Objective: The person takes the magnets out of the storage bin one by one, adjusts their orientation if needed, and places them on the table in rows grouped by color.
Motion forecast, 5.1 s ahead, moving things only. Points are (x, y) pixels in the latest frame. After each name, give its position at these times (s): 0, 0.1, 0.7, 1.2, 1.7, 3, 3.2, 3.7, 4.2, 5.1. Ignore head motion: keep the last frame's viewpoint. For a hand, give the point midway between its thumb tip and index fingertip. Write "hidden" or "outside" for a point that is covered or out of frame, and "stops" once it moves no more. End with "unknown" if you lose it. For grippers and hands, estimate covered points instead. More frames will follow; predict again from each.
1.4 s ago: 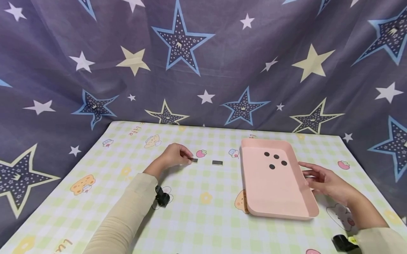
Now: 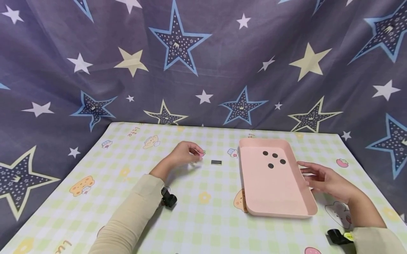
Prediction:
left hand: (198, 156) (199, 156) (216, 158) (230, 159) (239, 160) (265, 156) (266, 156) (269, 156) (267, 162) (268, 165)

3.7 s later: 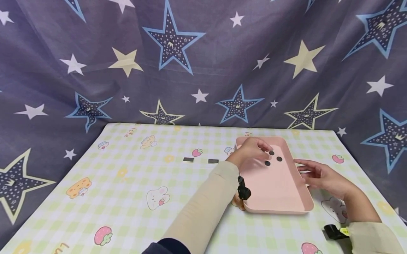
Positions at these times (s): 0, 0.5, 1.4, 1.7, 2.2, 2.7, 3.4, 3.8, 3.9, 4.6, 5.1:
round black magnet: (267, 163) (267, 163) (269, 162) (271, 159) (273, 156) (270, 153) (258, 153) (250, 154) (248, 155) (238, 161) (230, 167)
left hand: (265, 154) (263, 160) (265, 163) (266, 160) (268, 157) (265, 154) (254, 153) (246, 155) (244, 155) (234, 162) (226, 168)

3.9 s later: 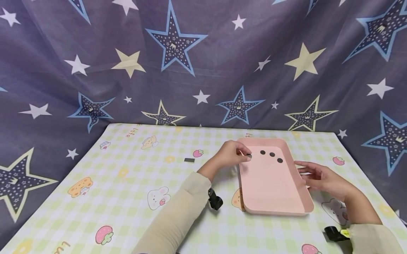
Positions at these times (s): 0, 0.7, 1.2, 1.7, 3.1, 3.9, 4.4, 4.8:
round black magnet: (249, 156) (239, 162) (230, 168) (223, 174) (222, 178) stops
left hand: (245, 156) (235, 163) (226, 169) (219, 175) (221, 171) (236, 166) (245, 163) (251, 160)

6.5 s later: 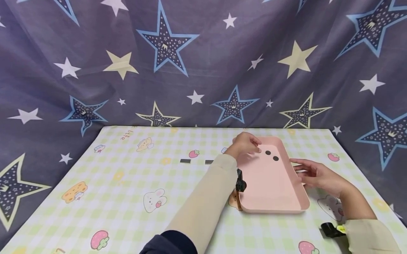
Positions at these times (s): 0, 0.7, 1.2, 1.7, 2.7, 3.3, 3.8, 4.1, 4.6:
round black magnet: (259, 151) (259, 151) (260, 157) (263, 152) (264, 148) (261, 148) (257, 149) (253, 150) (247, 152)
left hand: (255, 147) (255, 152) (256, 158) (258, 153) (259, 148) (258, 148) (253, 149) (250, 151) (243, 153)

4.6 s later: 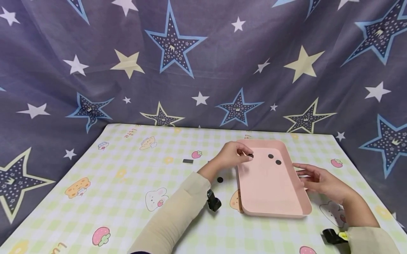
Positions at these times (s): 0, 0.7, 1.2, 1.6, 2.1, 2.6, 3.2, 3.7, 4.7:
round black magnet: (251, 155) (239, 158) (231, 163) (224, 164) (217, 168) (210, 171) (206, 177) (205, 180) (205, 181)
left hand: (247, 156) (235, 159) (227, 163) (221, 165) (213, 169) (207, 172) (202, 179) (201, 181) (207, 173)

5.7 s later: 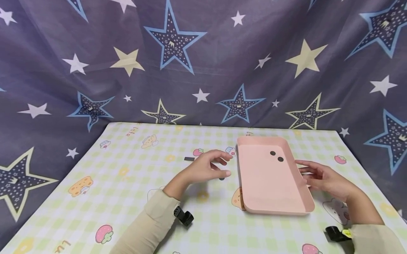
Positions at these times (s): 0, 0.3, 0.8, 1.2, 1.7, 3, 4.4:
left hand: (225, 165) (233, 162) (245, 158) (255, 152) (260, 147) (267, 147) (265, 154)

